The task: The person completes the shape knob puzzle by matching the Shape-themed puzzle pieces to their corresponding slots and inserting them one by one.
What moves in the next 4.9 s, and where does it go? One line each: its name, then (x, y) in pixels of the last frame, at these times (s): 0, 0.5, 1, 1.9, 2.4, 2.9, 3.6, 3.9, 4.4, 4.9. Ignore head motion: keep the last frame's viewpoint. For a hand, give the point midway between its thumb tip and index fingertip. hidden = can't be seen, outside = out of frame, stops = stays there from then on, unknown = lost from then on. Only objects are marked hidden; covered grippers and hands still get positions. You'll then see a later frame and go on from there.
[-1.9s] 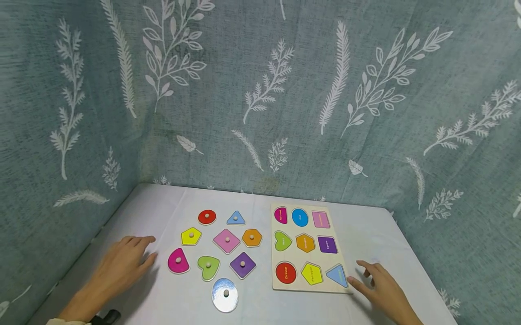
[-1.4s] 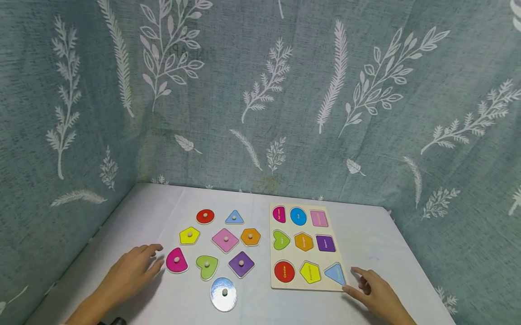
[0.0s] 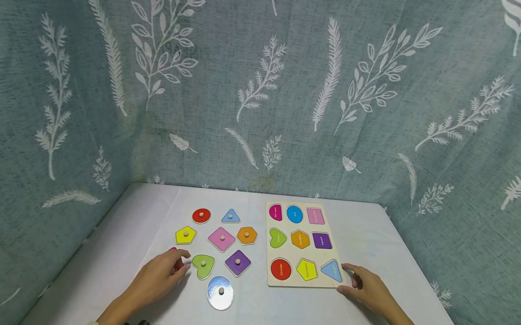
magenta semicircle puzzle piece: (175, 261) (174, 260) (173, 260) (177, 260) (177, 258) (188, 249) (205, 238) (215, 234) (226, 230) (236, 227)
left hand: (184, 263) (173, 259) (166, 261) (171, 260) (171, 260) (182, 250) (199, 239) (209, 235) (219, 231) (229, 228)

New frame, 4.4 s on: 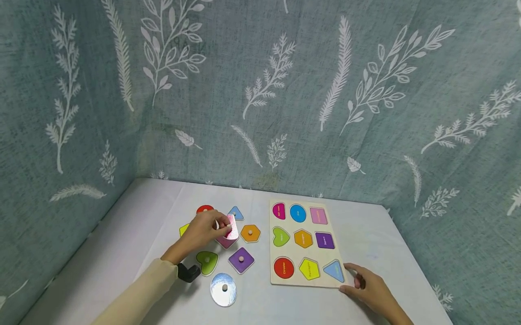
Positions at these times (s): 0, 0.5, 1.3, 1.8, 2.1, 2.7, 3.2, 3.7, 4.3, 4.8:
magenta semicircle puzzle piece: (230, 227) (240, 225) (259, 219) (271, 218) (278, 215) (280, 216) (282, 213) stops
left hand: (223, 228) (233, 225) (254, 220) (264, 218) (270, 216) (274, 215) (274, 215) (275, 210) (274, 209) (271, 204)

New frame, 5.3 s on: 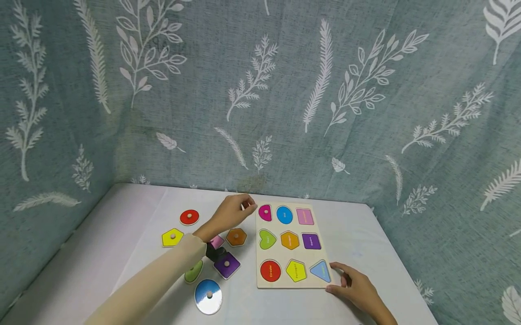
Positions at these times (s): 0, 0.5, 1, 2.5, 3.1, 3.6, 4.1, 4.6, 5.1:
blue oval puzzle piece: (208, 296) (208, 296) (208, 296) (208, 298) (209, 298) (214, 295) (215, 284) (226, 271) (228, 264)
left hand: (250, 207) (234, 225) (216, 244) (203, 295) (205, 296) (207, 293) (210, 283) (221, 269) (223, 263)

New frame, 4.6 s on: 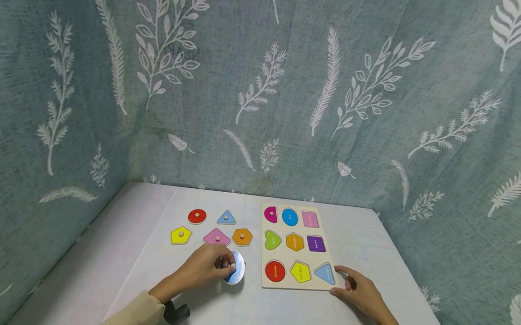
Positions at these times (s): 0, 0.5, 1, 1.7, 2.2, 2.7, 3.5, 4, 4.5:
blue oval puzzle piece: (233, 268) (235, 261) (237, 256) (246, 249) (255, 242) (260, 238) (269, 231) (278, 226) (283, 222)
left hand: (228, 267) (230, 260) (232, 255) (241, 247) (249, 242) (254, 237) (264, 231) (272, 226) (276, 222)

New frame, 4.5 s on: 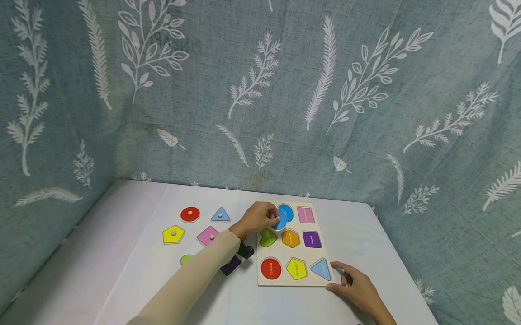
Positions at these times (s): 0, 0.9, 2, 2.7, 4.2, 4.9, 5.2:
blue oval puzzle piece: (278, 219) (285, 214) stops
left hand: (271, 219) (277, 214) (281, 211) (275, 209) (217, 226) (207, 236) (206, 238)

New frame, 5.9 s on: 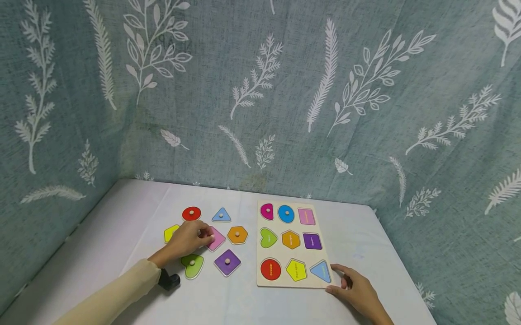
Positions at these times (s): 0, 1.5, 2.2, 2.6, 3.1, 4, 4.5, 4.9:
pink rectangle puzzle piece: (213, 238) (234, 231) (250, 227) (260, 225) (269, 223) (283, 222) (293, 219) (297, 218)
left hand: (207, 238) (227, 231) (244, 227) (254, 225) (263, 224) (277, 222) (285, 219) (290, 217)

